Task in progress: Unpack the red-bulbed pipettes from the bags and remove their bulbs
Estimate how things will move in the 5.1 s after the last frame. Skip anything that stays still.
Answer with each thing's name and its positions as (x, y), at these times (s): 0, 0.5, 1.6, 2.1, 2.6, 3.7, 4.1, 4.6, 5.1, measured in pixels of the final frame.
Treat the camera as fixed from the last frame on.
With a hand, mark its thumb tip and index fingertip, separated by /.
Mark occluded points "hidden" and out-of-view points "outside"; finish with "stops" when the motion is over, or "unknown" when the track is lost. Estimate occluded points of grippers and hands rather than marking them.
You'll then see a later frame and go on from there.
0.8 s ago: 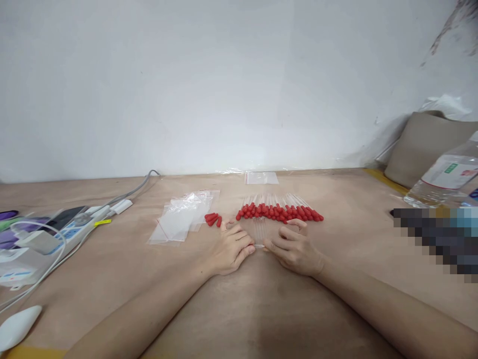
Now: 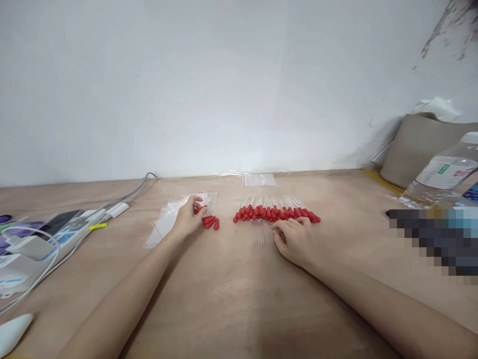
red rubber bulb: (198, 208) (207, 215) hidden hidden hidden hidden hidden hidden hidden
red rubber bulb: (236, 217) (236, 217) (234, 211) (235, 222) (249, 239) hidden hidden (194, 209) (206, 214)
clear glass pipette: hidden hidden (241, 202) (256, 214) (263, 238) (258, 249) (270, 237) (266, 225) hidden
left hand: (206, 207)/(203, 200) (207, 209)/(205, 216) (237, 211)/(238, 211) (231, 227)/(235, 223) (240, 244)/(247, 239) (251, 249)/(251, 255) (238, 244)/(237, 254) (201, 207)/(199, 203) (211, 211)/(207, 213)
right hand: (279, 231)/(275, 232) (266, 241)/(267, 235) (264, 253)/(263, 229) (269, 238)/(273, 211) (265, 237)/(261, 235) (266, 250)/(261, 248) (280, 243)/(270, 243) (278, 229)/(276, 234) (267, 241)/(269, 236)

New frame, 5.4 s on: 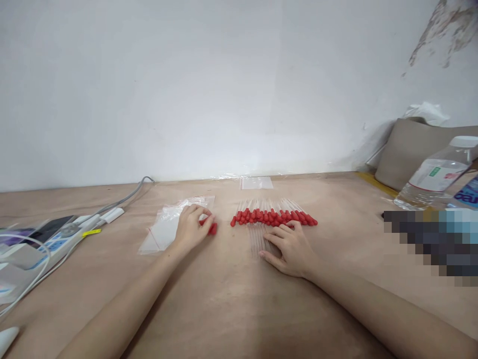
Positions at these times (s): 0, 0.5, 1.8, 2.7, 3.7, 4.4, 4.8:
red rubber bulb: (233, 221) (232, 221) (244, 242) (223, 232) (200, 217) hidden hidden
clear glass pipette: hidden (239, 209) (259, 242) (266, 233) (266, 228) hidden hidden
left hand: (214, 216)/(211, 218) (234, 225)/(229, 224) (239, 246)/(243, 237) (221, 233)/(225, 234) (201, 213)/(199, 216) (242, 215)/(239, 214) (245, 208)/(241, 213)
right hand: (263, 252)/(264, 240) (269, 260)/(264, 237) (262, 244)/(260, 243) (278, 235)/(272, 233) (276, 231)/(276, 237) (269, 236)/(271, 236) (273, 230)/(272, 232)

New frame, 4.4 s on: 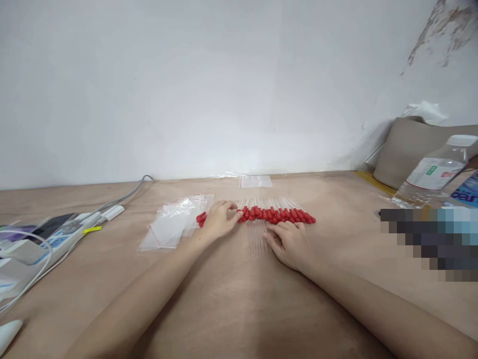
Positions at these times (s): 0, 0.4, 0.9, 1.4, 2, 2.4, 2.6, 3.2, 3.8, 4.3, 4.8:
red rubber bulb: (240, 214) (242, 211) (233, 234) (238, 242) (215, 225) (200, 213) (193, 208) (199, 210) (202, 214) hidden hidden
clear glass pipette: hidden (246, 202) (252, 231) (252, 242) (251, 250) (261, 239) (255, 237) (244, 233) hidden hidden hidden
left hand: (241, 212)/(238, 212) (243, 206)/(240, 211) (228, 237)/(227, 235) (242, 247)/(245, 236) (242, 250)/(242, 254) (225, 237)/(228, 244) (200, 210)/(201, 204) (203, 208)/(202, 205) (201, 203)/(201, 203) (237, 218)/(239, 212) (225, 229)/(231, 223)
right hand: (267, 233)/(269, 234) (271, 228)/(271, 229) (262, 241)/(261, 224) (255, 243)/(257, 245) (257, 251)/(259, 252) (268, 242)/(263, 240) (260, 237)/(262, 240) (247, 233)/(246, 237) (235, 257)/(243, 240) (267, 229)/(267, 228) (269, 232)/(267, 215)

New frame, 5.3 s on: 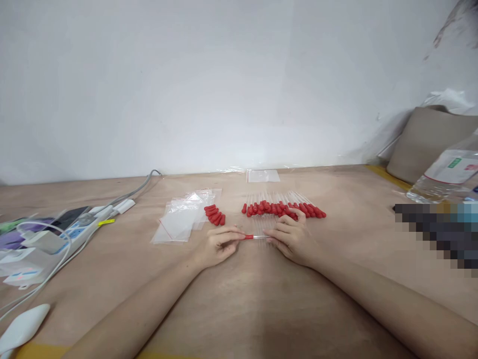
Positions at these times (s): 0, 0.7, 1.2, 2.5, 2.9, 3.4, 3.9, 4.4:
red rubber bulb: (248, 237) hidden hidden (205, 204) (208, 206) hidden hidden hidden
clear glass pipette: (262, 236) (257, 242) (259, 248) (249, 230) hidden hidden hidden hidden
red rubber bulb: (244, 208) (244, 208) (244, 208) (244, 208) (244, 208) (244, 207) (241, 224) (246, 230)
clear glass pipette: hidden hidden hidden hidden hidden (248, 198) (260, 221) (261, 231)
left hand: (237, 243)/(247, 236) (252, 243)/(252, 243) (249, 247)/(249, 251) (216, 205)/(212, 207) (211, 196)/(211, 199) (247, 205)/(239, 211) (239, 225)/(236, 225) (244, 232)/(244, 229)
right hand: (269, 237)/(265, 234) (262, 244)/(261, 245) (270, 248)/(264, 247) (241, 245)/(249, 237) (242, 240)/(250, 232) (278, 224)/(275, 223) (271, 232)/(271, 212) (263, 233)/(260, 230)

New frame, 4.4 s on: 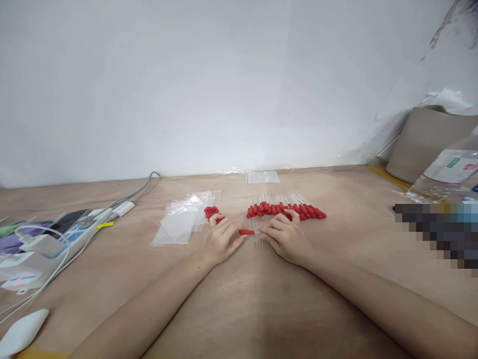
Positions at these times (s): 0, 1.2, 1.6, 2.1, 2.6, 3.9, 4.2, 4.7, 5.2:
red rubber bulb: (246, 232) hidden (199, 202) (208, 206) hidden hidden hidden hidden hidden
clear glass pipette: (262, 232) (273, 225) (261, 225) (247, 229) hidden hidden hidden hidden hidden
red rubber bulb: hidden hidden hidden hidden hidden (247, 234) (246, 234) (232, 222) (218, 212)
clear glass pipette: hidden hidden hidden hidden hidden (264, 234) (262, 234) (259, 244) (275, 218)
left hand: (245, 234)/(244, 231) (235, 233)/(238, 237) (209, 202)/(208, 196) (219, 208)/(214, 209) (224, 202)/(220, 204) (241, 235)/(243, 233) (247, 238)/(248, 230) (252, 244)/(253, 244) (216, 216)/(223, 209)
right hand: (263, 235)/(261, 232) (282, 231)/(274, 227) (266, 228)/(263, 230) (247, 231)/(249, 236) (239, 245)/(248, 237) (267, 238)/(263, 228) (266, 236)/(264, 235) (267, 245)/(265, 245) (288, 223)/(279, 217)

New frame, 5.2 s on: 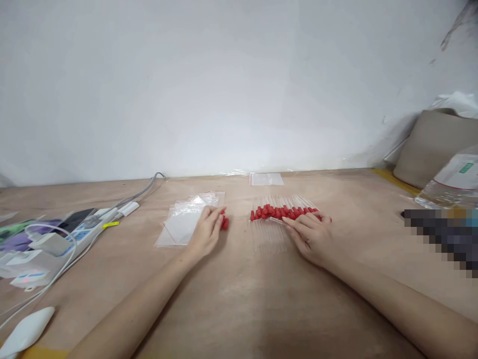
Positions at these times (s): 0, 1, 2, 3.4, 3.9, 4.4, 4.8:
clear glass pipette: (279, 221) (251, 235) hidden hidden hidden hidden hidden
red rubber bulb: (252, 214) (252, 214) (241, 206) hidden (221, 218) (224, 219) (224, 221)
clear glass pipette: hidden hidden (248, 189) (258, 245) (281, 220) (284, 223) (283, 234)
left hand: (220, 218)/(227, 211) (235, 216)/(236, 213) (242, 208)/(243, 199) (250, 246)/(249, 250) (221, 224)/(228, 219) (226, 220)/(227, 219) (229, 222)/(230, 218)
right hand: (293, 227)/(284, 220) (247, 244)/(254, 242) (265, 234)/(263, 226) (264, 247)/(264, 246) (293, 225)/(284, 219) (294, 228)/(291, 230) (286, 235)/(285, 232)

